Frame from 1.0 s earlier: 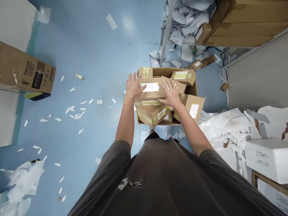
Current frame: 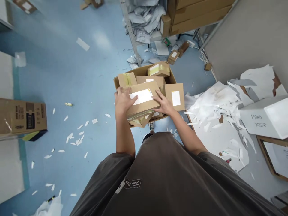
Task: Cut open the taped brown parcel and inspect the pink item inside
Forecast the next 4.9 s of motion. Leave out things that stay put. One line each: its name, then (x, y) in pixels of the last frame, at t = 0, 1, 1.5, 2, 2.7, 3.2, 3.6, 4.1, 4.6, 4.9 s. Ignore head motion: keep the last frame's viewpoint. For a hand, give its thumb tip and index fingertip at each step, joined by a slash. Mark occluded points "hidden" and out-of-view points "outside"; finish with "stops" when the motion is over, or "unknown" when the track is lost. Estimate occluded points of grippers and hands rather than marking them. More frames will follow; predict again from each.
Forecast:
taped brown cardboard parcel: (142, 100) (238, 137) (228, 144) (242, 142) (228, 137) (241, 146) (242, 147) (234, 145) (240, 145) (245, 146)
left hand: (137, 97)/(131, 88) (230, 130)/(234, 120) (220, 139)/(222, 130) (238, 136)/(246, 128) (212, 139)/(221, 135) (239, 142)/(244, 134) (224, 149)/(234, 139) (233, 138)/(234, 128) (223, 144)/(229, 135) (238, 142)/(240, 134)
right hand: (152, 110)/(151, 97) (223, 145)/(233, 140) (215, 153)/(224, 147) (228, 148)/(232, 148) (211, 146)/(224, 147) (243, 152)/(247, 149) (222, 151)/(234, 148) (234, 147)/(242, 145) (228, 153)/(237, 150) (248, 151)/(249, 147)

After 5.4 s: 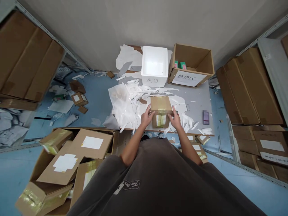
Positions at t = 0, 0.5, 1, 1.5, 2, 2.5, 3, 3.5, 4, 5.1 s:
red and black utility knife: (178, 115) (177, 117) (176, 118) (178, 106) (164, 102) (172, 121) (182, 118) (179, 113) (179, 113) (181, 131)
left hand: (154, 112)/(149, 103) (159, 121)/(158, 106) (158, 122)/(157, 104) (161, 119)/(157, 102) (164, 117)/(158, 101) (163, 118)/(158, 102) (165, 119)/(157, 104) (166, 124)/(170, 116) (163, 126)/(169, 117) (165, 127)/(170, 117)
right hand: (168, 115)/(172, 105) (172, 115)/(173, 108) (176, 118)/(177, 117) (177, 109)/(178, 106) (159, 104)/(162, 101) (170, 123)/(170, 120) (177, 118)/(181, 118) (174, 116)/(178, 114) (174, 116)/(177, 113) (175, 126)/(177, 129)

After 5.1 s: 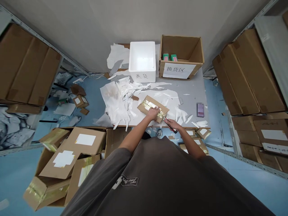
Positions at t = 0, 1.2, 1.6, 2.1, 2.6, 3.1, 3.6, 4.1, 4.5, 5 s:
red and black utility knife: (170, 125) (169, 122) (166, 119) (174, 118) (166, 101) (163, 114) (165, 102) (170, 114) (171, 111) (168, 113)
left hand: (155, 122)/(160, 112) (157, 112)/(160, 105) (157, 113)/(159, 106) (157, 113)/(158, 105) (148, 111)/(145, 103) (153, 116)/(154, 110) (149, 120)/(158, 112) (157, 119)/(159, 110) stops
right hand: (163, 120)/(167, 123) (168, 121)/(167, 120) (164, 120)/(164, 117) (170, 117)/(173, 116) (160, 104)/(166, 101) (158, 116)/(163, 112) (160, 107)/(165, 102) (166, 112)/(168, 115) stops

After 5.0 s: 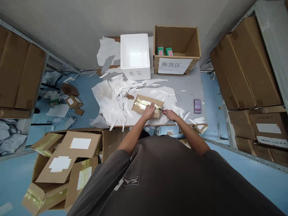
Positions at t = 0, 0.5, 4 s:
taped brown cardboard parcel: (148, 107) (148, 107) (139, 108)
red and black utility knife: (165, 112) (168, 121) (151, 117)
left hand: (154, 118)/(156, 109) (154, 118)/(156, 108) (136, 115)/(137, 112)
right hand: (165, 111)/(165, 114) (161, 115)/(164, 119) (149, 115)/(150, 113)

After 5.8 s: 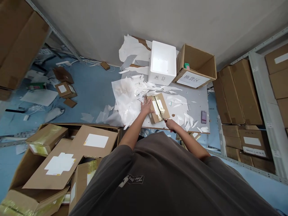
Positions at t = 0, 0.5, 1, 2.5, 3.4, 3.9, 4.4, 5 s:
taped brown cardboard parcel: (158, 108) (157, 107) (153, 112) (154, 112) (154, 113) (153, 112) (158, 111) (153, 110)
red and black utility knife: (167, 123) (171, 117) (174, 112) (171, 121) (170, 112) (169, 106) (169, 119) (171, 121)
left hand: (156, 113)/(152, 100) (157, 123)/(162, 116) (158, 126)/(163, 115) (161, 116)/(163, 108) (162, 116)/(163, 108) (149, 113)/(144, 105) (155, 118)/(159, 113) (156, 123)/(160, 112)

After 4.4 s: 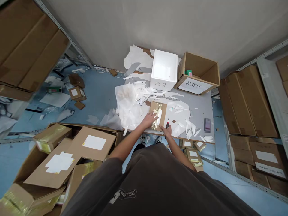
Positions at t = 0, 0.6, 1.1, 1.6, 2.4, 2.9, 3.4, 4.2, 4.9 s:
taped brown cardboard parcel: (157, 116) (152, 115) (151, 116) (151, 116) (150, 115) (150, 116) (149, 116) (151, 117) (152, 114)
red and black utility knife: (167, 125) (169, 128) (171, 129) (169, 136) (165, 125) (184, 120) (181, 125) stops
left hand: (153, 123)/(158, 118) (154, 129)/(159, 117) (155, 130)/(158, 115) (155, 130)/(158, 116) (156, 119)/(160, 112) (155, 119)/(159, 113) (155, 120)/(158, 112) (153, 119)/(156, 111) (146, 119)/(143, 111)

